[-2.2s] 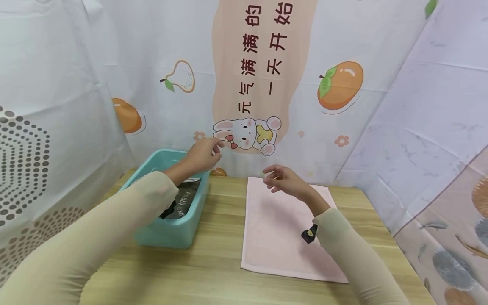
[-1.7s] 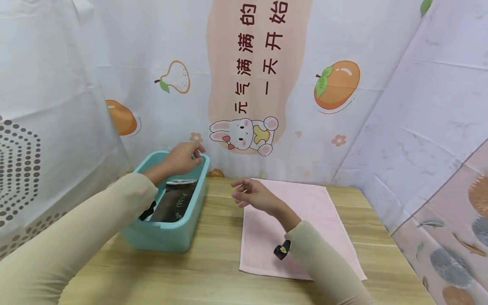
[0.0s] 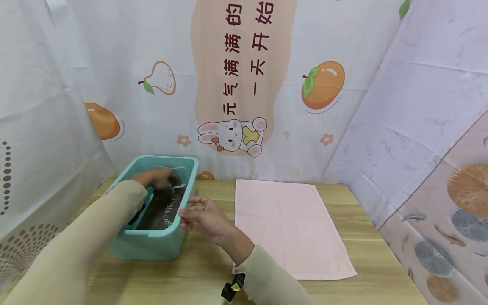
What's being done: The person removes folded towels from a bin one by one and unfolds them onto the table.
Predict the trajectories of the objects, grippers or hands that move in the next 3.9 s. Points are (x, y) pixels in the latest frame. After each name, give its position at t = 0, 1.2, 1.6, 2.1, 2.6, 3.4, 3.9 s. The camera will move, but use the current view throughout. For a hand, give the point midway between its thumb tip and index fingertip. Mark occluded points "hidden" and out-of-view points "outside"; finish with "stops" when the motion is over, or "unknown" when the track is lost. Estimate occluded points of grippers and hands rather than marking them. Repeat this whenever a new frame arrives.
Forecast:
brown towel with green stripes and panda print: (162, 210) (161, 213) (161, 212) (163, 212) (162, 211) (155, 207) (151, 201)
left hand: (172, 191) (167, 199) (166, 197) (167, 199) (166, 195) (149, 185) (148, 172)

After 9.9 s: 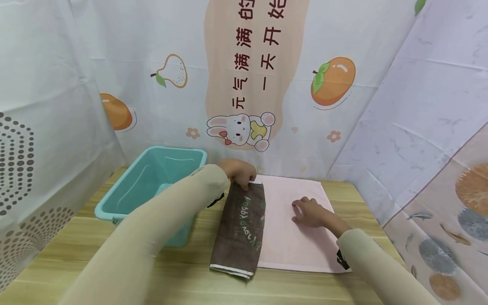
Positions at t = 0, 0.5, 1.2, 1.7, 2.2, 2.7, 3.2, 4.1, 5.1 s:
brown towel with green stripes and panda print: (240, 229) (243, 229) (251, 228) (252, 230) (251, 230) (252, 230) (250, 229) (250, 230) (242, 226)
left hand: (245, 189) (249, 189) (264, 198) (267, 197) (262, 189) (254, 197) (241, 210) (237, 229) (231, 223)
right hand: (292, 214) (292, 214) (292, 213) (293, 214) (292, 214) (291, 214) (282, 214) (268, 223) (255, 212)

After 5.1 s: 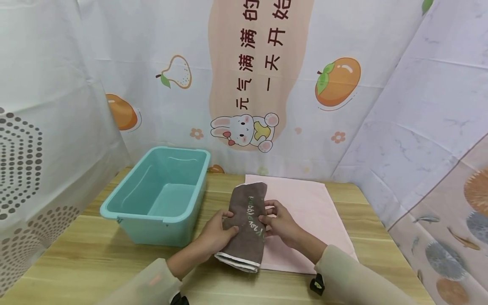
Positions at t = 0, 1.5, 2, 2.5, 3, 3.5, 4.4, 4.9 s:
brown towel with green stripes and panda print: (246, 227) (245, 230) (242, 226) (253, 234) (254, 234) (250, 232) (232, 257) (231, 257)
left hand: (234, 224) (237, 227) (228, 218) (237, 224) (246, 228) (242, 225) (221, 250) (209, 258)
right hand: (259, 213) (252, 210) (252, 206) (268, 222) (267, 222) (263, 220) (249, 243) (251, 234)

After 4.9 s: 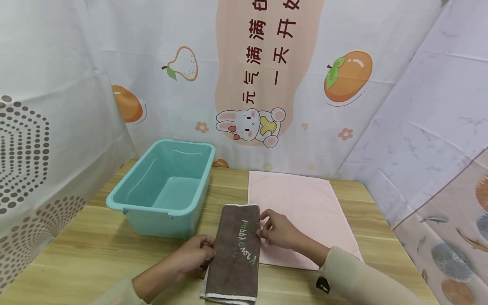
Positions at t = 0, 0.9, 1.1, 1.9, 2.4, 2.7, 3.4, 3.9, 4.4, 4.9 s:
brown towel with green stripes and panda print: (236, 252) (235, 256) (237, 257) (246, 254) (258, 257) (258, 257) (259, 258) stops
left hand: (213, 251) (210, 268) (211, 270) (214, 270) (214, 271) (214, 271) (212, 269) (211, 273) (211, 274) (211, 266)
right hand: (255, 230) (217, 244) (221, 244) (274, 246) (299, 253) (303, 255) (264, 241) (223, 242) (216, 252) (225, 248)

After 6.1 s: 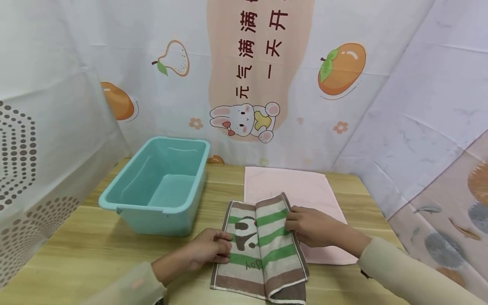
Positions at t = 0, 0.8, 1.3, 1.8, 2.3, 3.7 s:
brown towel with green stripes and panda print: (261, 248) (281, 248) (290, 250) (295, 249) stops
left hand: (228, 247) (233, 260) (233, 261) (233, 261) (233, 261) (245, 230)
right hand: (292, 234) (336, 235) (362, 240) (374, 250) (377, 245) (364, 218)

